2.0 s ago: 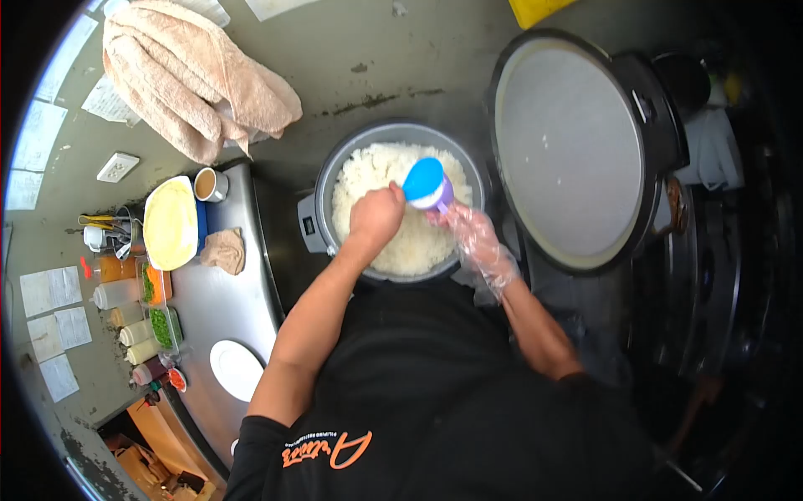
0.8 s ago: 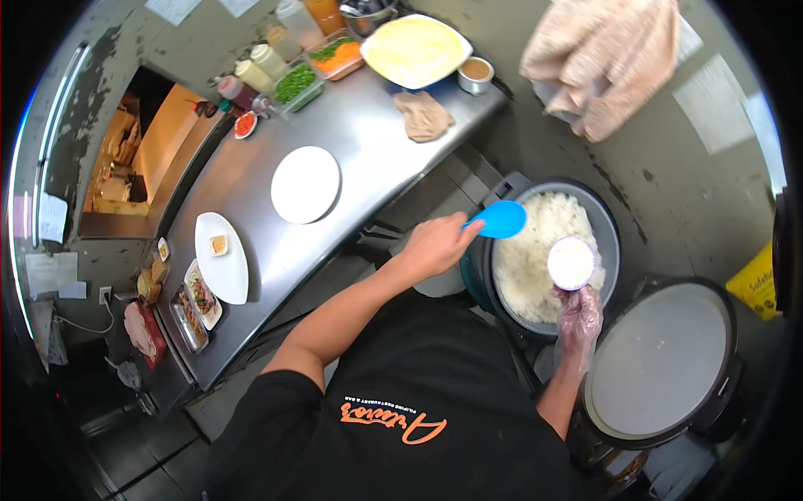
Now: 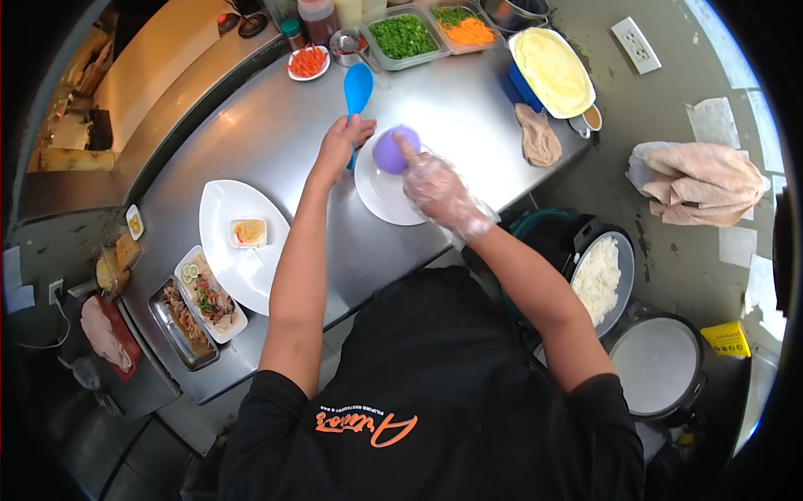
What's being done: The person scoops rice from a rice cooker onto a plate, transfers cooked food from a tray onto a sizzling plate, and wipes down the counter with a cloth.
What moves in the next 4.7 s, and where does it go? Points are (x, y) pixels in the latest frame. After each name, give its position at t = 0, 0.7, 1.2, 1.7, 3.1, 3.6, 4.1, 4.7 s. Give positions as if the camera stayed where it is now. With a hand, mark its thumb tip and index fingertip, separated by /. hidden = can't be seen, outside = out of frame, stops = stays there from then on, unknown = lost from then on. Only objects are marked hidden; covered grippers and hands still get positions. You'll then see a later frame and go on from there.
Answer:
blue rice paddle: (358, 90) (405, 154) (563, 222) (588, 256) (615, 291) (623, 298) (621, 292) (619, 302)
purple measuring cup: (395, 149) (578, 214) (589, 295) (623, 281) (616, 310) (620, 313) (614, 311) (620, 297)
left hand: (355, 112)/(368, 122) (416, 186)/(415, 194) (570, 245)/(560, 251) (594, 270)/(583, 276) (624, 290)/(605, 289) (634, 295)/(615, 292) (631, 287)/(613, 284) (630, 296)/(611, 292)
right hand: (416, 176)/(400, 134) (585, 243)/(583, 249) (598, 312)/(609, 301) (625, 296)/(630, 294) (629, 329)/(623, 327) (631, 331)/(627, 328) (622, 339)/(617, 338) (622, 322)/(621, 315)

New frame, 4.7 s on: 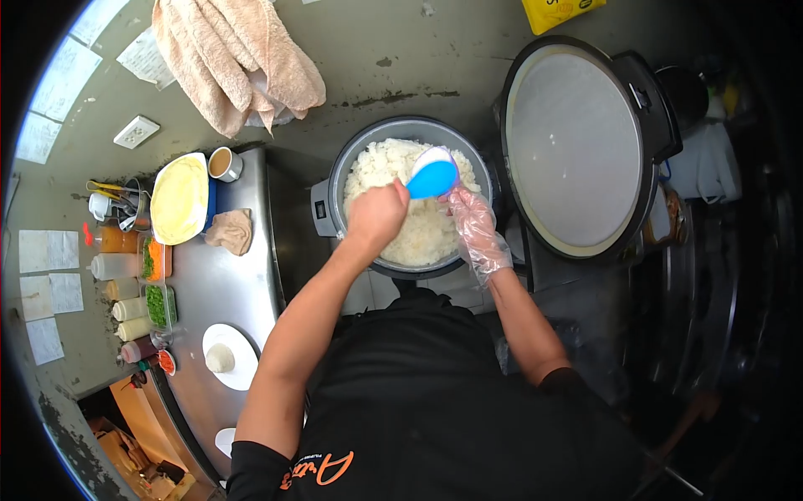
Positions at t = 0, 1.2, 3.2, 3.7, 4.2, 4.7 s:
blue rice paddle: (430, 180) (392, 190) (392, 190) (392, 190) hidden hidden
purple measuring cup: (437, 167) (423, 182) (443, 228) (443, 228) hidden hidden
round white plate: (231, 357) (231, 357) (233, 350) (234, 364) (195, 438) (187, 464)
rice cooker lid: (576, 149) (576, 149) (576, 149) (487, 162) (353, 258) hidden
left hand: (400, 183)/(389, 209) (319, 277)/(316, 255) (240, 377)/(245, 377) (242, 391)/(244, 390) (209, 462)/(210, 460) (203, 481)/(212, 473)
right hand: (451, 195)/(441, 191) (434, 186)/(423, 190) (572, 81)/(606, 64) (359, 152)/(363, 132) (264, 288)/(266, 285) (218, 428)/(218, 422)

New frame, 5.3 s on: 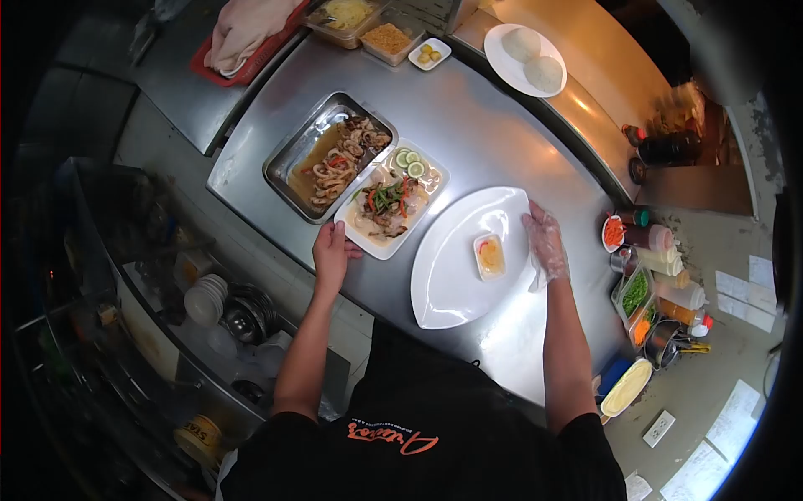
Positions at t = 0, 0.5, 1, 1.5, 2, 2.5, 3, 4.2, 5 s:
rectangular white dish of garnished food: (390, 199) (435, 197) (563, 163) (591, 120) (590, 121) (590, 121) (590, 121) hidden hidden
leaf-shaped white platter: (470, 257) (504, 299) (508, 303) (506, 302) (548, 322) (555, 382) hidden hidden hidden
left hand: (339, 221)/(346, 224) (382, 217)/(389, 214) (516, 162)/(520, 170) (556, 114)/(553, 124) (523, 315)/(522, 300) (409, 348)/(415, 337) (128, 449)/(126, 446) unknown
right hand: (525, 218)/(524, 202) (563, 285)/(565, 274) (566, 316)/(563, 308) (563, 314)/(563, 307) (587, 332)/(590, 322) (573, 357)/(572, 346) (278, 341)/(279, 331) (105, 197)/(109, 194) (81, 175)/(85, 171)

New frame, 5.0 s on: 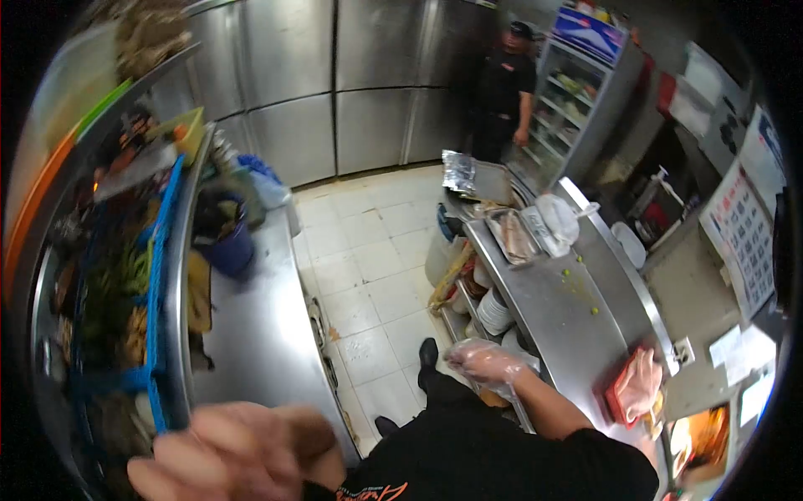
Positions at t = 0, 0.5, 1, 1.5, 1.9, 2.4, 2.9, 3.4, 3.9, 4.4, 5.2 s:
small black device: hidden hidden hidden hidden (443, 5) outside (405, 2) (406, 2) (422, 15) (414, 134) (394, 148)
left hand: outside (199, 301)/(192, 300) unknown
right hand: (459, 366)/(455, 361) (397, 294)/(400, 292) unknown

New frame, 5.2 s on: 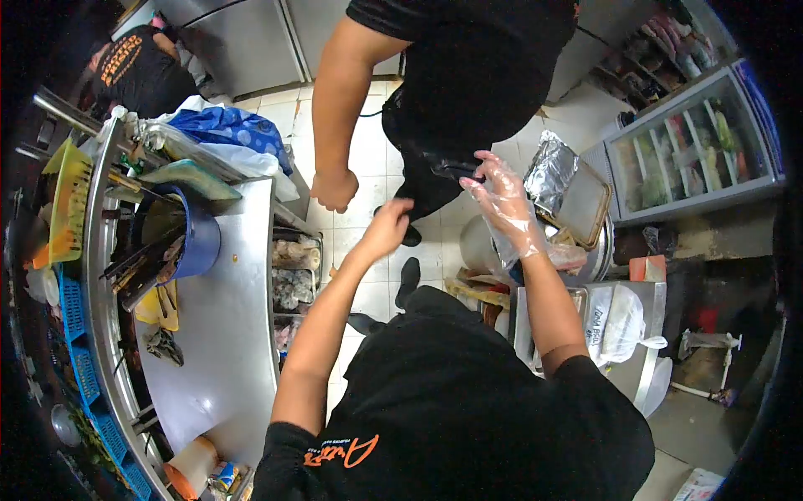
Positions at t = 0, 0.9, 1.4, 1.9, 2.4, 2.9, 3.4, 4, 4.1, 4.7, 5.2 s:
small black device: (457, 169) (479, 150) (430, 132) (413, 105) hidden hidden hidden hidden hidden hidden hidden
left hand: (404, 220)/(408, 204) (445, 169)/(444, 165) (433, 163)/(433, 157) (440, 157)/(436, 144) (416, 141)/(414, 128) (395, 127)/(399, 123) (380, 112)/(393, 105) (410, 108)/(415, 101) (409, 112)/(415, 102) (392, 115)/(400, 99) (399, 94)/(398, 91)
right hand: (468, 183)/(482, 180) (497, 164)/(497, 164) (441, 127)/(441, 128) (435, 114)/(434, 102) (425, 114)/(429, 107) (404, 114)/(407, 115) (392, 102)/(398, 105) (434, 160)/(438, 177) (435, 161)/(440, 174) (384, 120)/(384, 119) (422, 144)/(417, 141)

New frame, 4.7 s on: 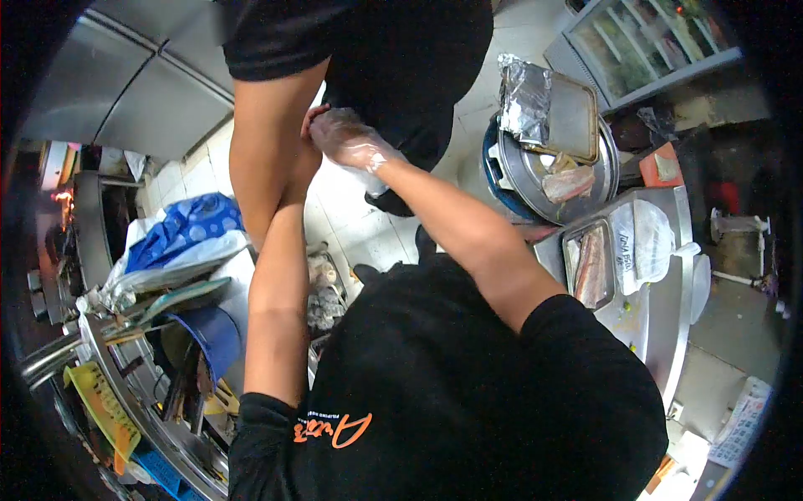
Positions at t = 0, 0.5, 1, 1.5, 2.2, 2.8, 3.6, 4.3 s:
black oval sizzling plate: hidden hidden (296, 454) (296, 454) (296, 454) (345, 449) (415, 500) outside
left hand: (324, 130)/(323, 109) (319, 104)/(317, 101) (384, 232)/(386, 229) (425, 402)/(427, 398) (354, 443)/(348, 436) (393, 457)/(382, 446) (443, 500)/(436, 495) outside
right hand: (318, 141)/(317, 138) (366, 159)/(362, 153) (425, 245)/(423, 249) (364, 394)/(363, 377) (245, 436)/(251, 435) (295, 424)/(296, 425) (354, 475)/(347, 483) outside

